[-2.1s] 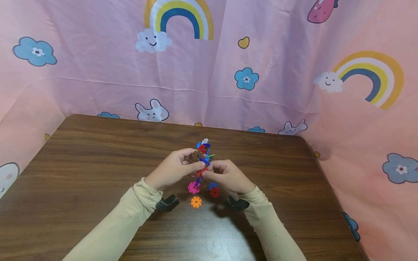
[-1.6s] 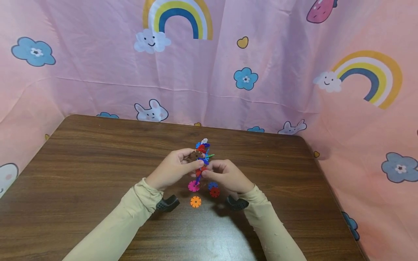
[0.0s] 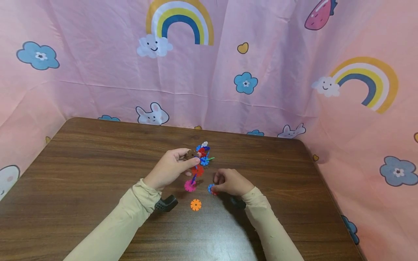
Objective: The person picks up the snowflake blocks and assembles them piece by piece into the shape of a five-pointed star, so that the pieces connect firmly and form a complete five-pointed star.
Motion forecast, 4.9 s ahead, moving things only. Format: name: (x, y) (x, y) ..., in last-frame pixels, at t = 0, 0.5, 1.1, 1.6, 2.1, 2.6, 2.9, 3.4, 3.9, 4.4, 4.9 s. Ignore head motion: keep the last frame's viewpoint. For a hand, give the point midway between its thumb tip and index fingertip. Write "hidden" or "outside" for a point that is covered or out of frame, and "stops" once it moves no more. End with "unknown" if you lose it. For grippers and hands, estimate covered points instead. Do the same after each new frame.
multicolored snowflake block chain with pink end: (197, 170) (199, 171) (201, 172) (203, 170) (203, 169) (205, 170) (205, 169) (206, 171) (206, 170) (204, 171) (199, 166)
red snowflake disc: (214, 191) (213, 189) (212, 190) (216, 163) (215, 162) (215, 160) (214, 161) (213, 162) (213, 160) (211, 160) (202, 154)
right hand: (207, 186) (207, 187) (208, 188) (208, 165) (208, 165) (208, 163) (206, 164) (205, 167) (204, 165) (205, 163) (211, 157)

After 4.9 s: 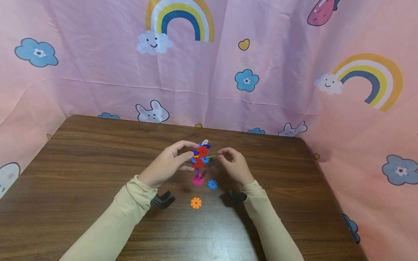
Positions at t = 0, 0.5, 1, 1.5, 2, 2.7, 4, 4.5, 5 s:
blue and green snowflake block cluster: (208, 159) (208, 159) (208, 159) (215, 162) (222, 165) (214, 154) stops
left hand: (190, 150) (189, 155) (189, 156) (189, 157) (189, 157) (191, 158) stops
right hand: (211, 155) (207, 162) (214, 154) (208, 162) (215, 165) (213, 151) (205, 150) (207, 152) (205, 154)

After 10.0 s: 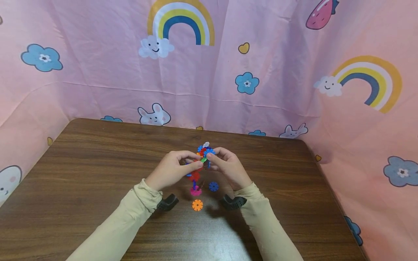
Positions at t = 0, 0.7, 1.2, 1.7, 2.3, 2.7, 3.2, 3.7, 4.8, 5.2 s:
blue and green snowflake block cluster: (206, 154) (205, 154) (202, 150) (204, 151) (205, 153) (198, 149) stops
left hand: (196, 162) (193, 161) (192, 158) (193, 159) (195, 158) (190, 151) stops
right hand: (201, 155) (201, 157) (206, 157) (201, 168) (203, 164) (203, 162) (199, 165) stops

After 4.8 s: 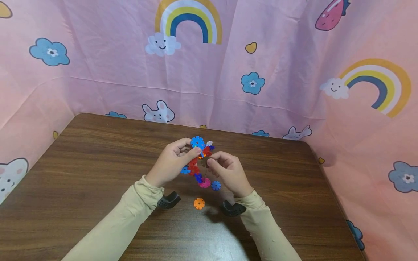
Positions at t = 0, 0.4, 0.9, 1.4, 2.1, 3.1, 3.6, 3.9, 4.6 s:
red snowflake disc: (194, 162) (194, 163) hidden hidden (195, 161) (187, 156) (183, 153) (183, 152) (185, 155)
blue and green snowflake block cluster: (198, 145) (199, 146) (200, 148) (200, 146) (200, 148) (194, 146) (189, 142) (188, 142) (193, 146)
brown snowflake disc: (204, 162) (204, 161) (205, 161) (206, 159) (206, 159) (203, 158) (197, 155) (197, 155) (200, 159)
red and orange snowflake block cluster: (206, 152) (206, 152) (206, 152) (206, 152) (206, 152) (206, 152) (206, 152) (203, 151) (209, 160)
left hand: (194, 149) (195, 151) (198, 152) (197, 143) (194, 143) (192, 158) (186, 153) (186, 154) (190, 158)
right hand: (201, 162) (201, 161) (201, 161) (201, 160) (202, 159) (201, 158) (208, 150) (205, 151) (209, 165)

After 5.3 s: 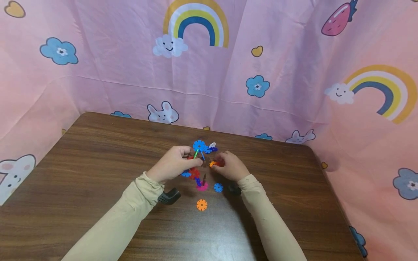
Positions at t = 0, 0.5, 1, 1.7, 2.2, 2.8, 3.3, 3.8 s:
red and orange snowflake block cluster: (216, 164) (218, 167) (215, 169) (223, 161) (222, 157) stops
right hand: (207, 164) (215, 164) (210, 169) (218, 159) (216, 154) (211, 157) stops

